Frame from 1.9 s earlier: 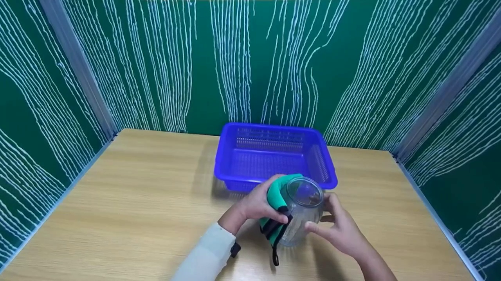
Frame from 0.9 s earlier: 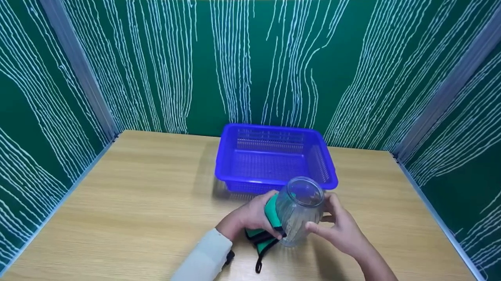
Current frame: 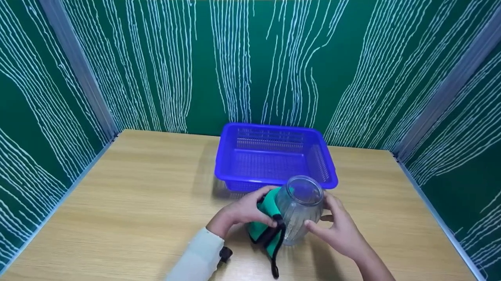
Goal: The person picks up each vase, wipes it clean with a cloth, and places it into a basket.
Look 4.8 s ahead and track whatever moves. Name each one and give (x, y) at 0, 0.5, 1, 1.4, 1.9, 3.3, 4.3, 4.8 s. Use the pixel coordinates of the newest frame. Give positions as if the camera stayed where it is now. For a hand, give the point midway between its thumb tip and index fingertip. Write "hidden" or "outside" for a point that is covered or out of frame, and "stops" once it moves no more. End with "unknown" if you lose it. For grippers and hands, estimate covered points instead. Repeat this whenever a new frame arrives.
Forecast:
green cloth with black trim: (268, 220) (273, 206) (276, 203) (277, 203) (276, 204) (270, 218) (264, 225) (269, 212)
left hand: (288, 205) (292, 192) (298, 188) (301, 188) (302, 191) (294, 205) (290, 213) (289, 195)

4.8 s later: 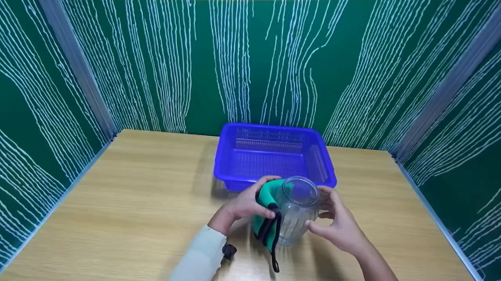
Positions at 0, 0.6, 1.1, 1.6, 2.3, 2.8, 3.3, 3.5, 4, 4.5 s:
green cloth with black trim: (268, 212) (273, 204) (274, 205) (273, 208) (269, 216) (265, 221) (263, 226) stops
left hand: (288, 195) (294, 190) (299, 193) (297, 198) (292, 206) (290, 211) (288, 216) (288, 217) stops

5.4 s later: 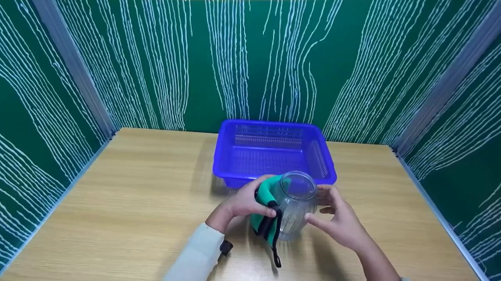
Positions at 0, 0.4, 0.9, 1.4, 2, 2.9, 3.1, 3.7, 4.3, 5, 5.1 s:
green cloth with black trim: (266, 208) (269, 201) (272, 198) (270, 199) (267, 212) (260, 223) (261, 223) (262, 216) (265, 203) stops
left hand: (288, 193) (292, 187) (297, 184) (295, 189) (290, 198) (287, 213) (286, 214) (286, 202) (284, 182) (290, 179) (289, 177)

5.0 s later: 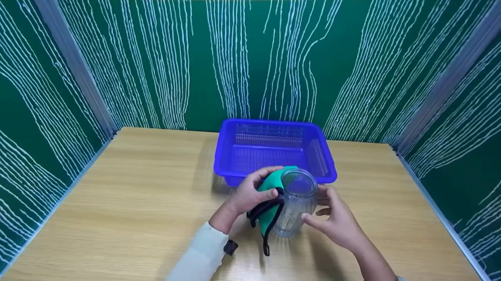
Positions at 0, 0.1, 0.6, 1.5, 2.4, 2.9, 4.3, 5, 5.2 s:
green cloth with black trim: (268, 198) (268, 197) (270, 198) (271, 198) (270, 199) (266, 207) (261, 220) (260, 218) (261, 213)
left hand: (291, 177) (290, 175) (288, 178) (291, 178) (288, 183) (285, 192) (281, 210) (280, 205) (280, 198)

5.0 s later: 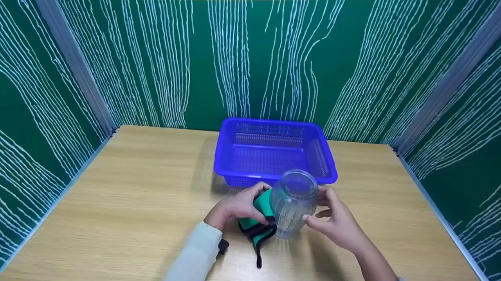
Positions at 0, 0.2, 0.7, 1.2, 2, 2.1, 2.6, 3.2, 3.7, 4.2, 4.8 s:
green cloth with black trim: (260, 219) (261, 213) (265, 201) (268, 195) (270, 197) (269, 198) (266, 208) (261, 218) (260, 218) (263, 209) (269, 200)
left hand: (281, 205) (280, 199) (282, 188) (286, 179) (290, 181) (289, 183) (288, 194) (286, 206) (284, 206) (284, 194) (291, 184)

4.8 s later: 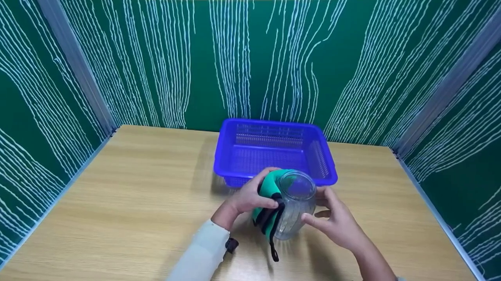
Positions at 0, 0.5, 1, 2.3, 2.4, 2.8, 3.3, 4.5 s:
green cloth with black trim: (268, 201) (271, 199) (268, 205) (260, 220) (260, 220) (261, 215) (266, 206) (269, 200)
left hand: (291, 185) (293, 183) (290, 192) (285, 209) (284, 208) (282, 200) (286, 191) (293, 187)

